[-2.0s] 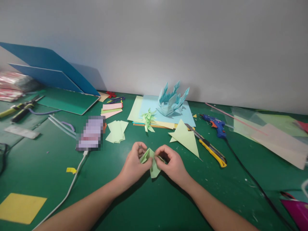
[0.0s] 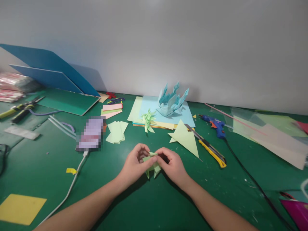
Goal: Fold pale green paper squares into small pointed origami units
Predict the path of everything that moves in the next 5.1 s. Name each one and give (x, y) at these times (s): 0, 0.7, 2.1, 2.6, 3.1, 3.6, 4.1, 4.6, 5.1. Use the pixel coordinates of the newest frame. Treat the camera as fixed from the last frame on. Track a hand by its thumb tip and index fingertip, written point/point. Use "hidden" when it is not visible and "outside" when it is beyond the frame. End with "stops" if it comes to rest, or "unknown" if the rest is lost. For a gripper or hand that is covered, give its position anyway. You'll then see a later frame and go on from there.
folded pale green origami paper: (152, 164) (150, 161) (150, 163) (153, 160) (154, 155) (153, 154) (152, 155) (152, 156) (154, 158)
left hand: (156, 158)/(149, 155) (153, 151)/(149, 150) (152, 154)/(150, 153) (151, 153)/(148, 153) (149, 153)/(154, 150) (151, 153)/(153, 147) (150, 151)/(148, 148) (150, 152)/(151, 148) (151, 155)/(155, 152)
right hand: (154, 155)/(155, 160) (155, 155)/(157, 159) (157, 154)/(154, 152) (162, 148)/(162, 147) (157, 156)/(161, 149) (159, 160)/(155, 151) (158, 158)/(151, 153) (159, 156)/(153, 154) (158, 153)/(158, 154)

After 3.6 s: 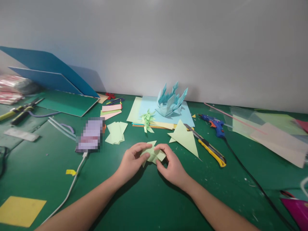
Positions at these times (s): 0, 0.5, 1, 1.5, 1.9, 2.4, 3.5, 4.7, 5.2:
folded pale green origami paper: (153, 154) (151, 156) (152, 156) (154, 159) (154, 160) (153, 158) (153, 160) (152, 155) (151, 157)
left hand: (151, 154)/(153, 147) (150, 151)/(148, 148) (150, 152)/(150, 149) (151, 155)/(155, 152) (152, 156)/(155, 153) (149, 153)/(152, 151) (151, 156)/(154, 156) (146, 155)/(143, 152) (146, 155)/(146, 150)
right hand: (158, 160)/(154, 151) (158, 158)/(151, 153) (159, 156)/(153, 155) (157, 153)/(158, 154) (157, 154)/(159, 156) (156, 155)/(156, 156) (156, 154)/(158, 158) (157, 160)/(155, 152) (158, 153)/(157, 156)

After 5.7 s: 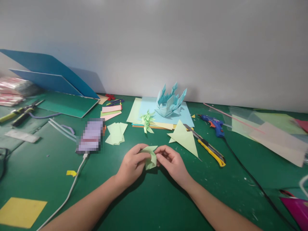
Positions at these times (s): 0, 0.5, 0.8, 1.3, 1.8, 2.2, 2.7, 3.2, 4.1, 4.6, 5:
left hand: (144, 155)/(152, 160) (144, 154)/(155, 156) (147, 155)/(153, 157) (146, 156)/(147, 150) (155, 161)/(155, 158) (151, 156)/(153, 156) (151, 155)/(151, 160) (152, 155)/(151, 160) (150, 158)/(150, 158) (152, 157)/(149, 162) (152, 157)/(148, 163)
right hand: (156, 154)/(156, 156) (155, 156)/(156, 155) (156, 154)/(156, 155) (153, 161)/(156, 153) (157, 157)/(156, 153) (157, 157)/(158, 157) (159, 159)/(157, 161) (157, 159)/(155, 159) (158, 157)/(157, 156) (160, 158)/(157, 155) (162, 157)/(159, 157)

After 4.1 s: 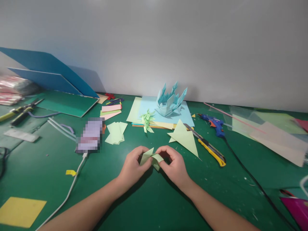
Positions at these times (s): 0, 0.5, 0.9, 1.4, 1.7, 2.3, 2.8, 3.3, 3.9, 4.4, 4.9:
folded pale green origami paper: (152, 158) (153, 159) (154, 157) (153, 159) (153, 160) (148, 151) (147, 152) (147, 152) (148, 154) stops
left hand: (150, 158)/(150, 158) (151, 157)/(149, 161) (151, 157)/(148, 163) (153, 157)/(148, 164) (152, 157)/(147, 164) (151, 148)/(148, 149) (151, 148)/(149, 154) (150, 149)/(149, 154) (150, 149)/(149, 157) (153, 152)/(151, 154) (153, 153)/(154, 154)
right hand: (157, 156)/(157, 156) (160, 157)/(156, 155) (162, 157)/(159, 156) (158, 157)/(157, 159) (157, 157)/(157, 159) (156, 155)/(157, 152) (156, 156)/(151, 156) (154, 159)/(150, 161) (153, 161)/(150, 164) (156, 158)/(153, 159) (154, 158)/(152, 161)

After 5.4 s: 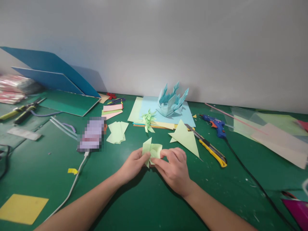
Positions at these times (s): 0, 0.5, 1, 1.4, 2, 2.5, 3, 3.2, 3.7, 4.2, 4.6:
folded pale green origami paper: (152, 152) (151, 153) (152, 154) (148, 152) (150, 156) (151, 159) (152, 158) (154, 157) (154, 155) (155, 159) (155, 159)
left hand: (155, 152)/(156, 158) (155, 154)/(157, 156) (155, 155)/(157, 159) (152, 148)/(152, 147) (155, 158)/(150, 154) (154, 152)/(150, 152) (152, 149)/(149, 153) (152, 151)/(150, 148) (151, 146)/(149, 151) (153, 153)/(151, 150) (151, 153)/(150, 150)
right hand: (155, 159)/(152, 161) (154, 159)/(153, 158) (153, 159)/(155, 163) (159, 155)/(158, 147) (156, 154)/(156, 159) (155, 155)/(161, 164) (158, 152)/(161, 161) (159, 150)/(161, 158) (161, 149)/(160, 157) (159, 152)/(161, 160) (163, 150)/(162, 160)

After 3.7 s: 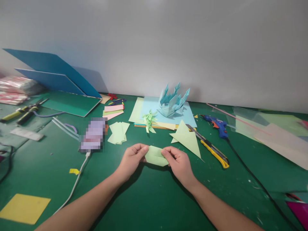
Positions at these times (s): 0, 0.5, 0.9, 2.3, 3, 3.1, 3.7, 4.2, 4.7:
folded pale green origami paper: (156, 156) (156, 160) (157, 160) (149, 157) stops
left hand: (152, 147)/(150, 152) (155, 154)/(152, 151) (153, 154)/(151, 151) (137, 159)/(146, 161) (148, 167)/(144, 167) (148, 166)/(145, 166) (146, 162)/(146, 167) (147, 160)/(146, 165) (145, 157)/(145, 162)
right hand: (162, 149)/(162, 157) (161, 152)/(163, 160) (164, 150)/(163, 161) (160, 159)/(150, 160) (155, 161)/(151, 164) (155, 160)/(153, 163) (155, 164)/(155, 168) (155, 159)/(156, 166) (156, 158)/(157, 164)

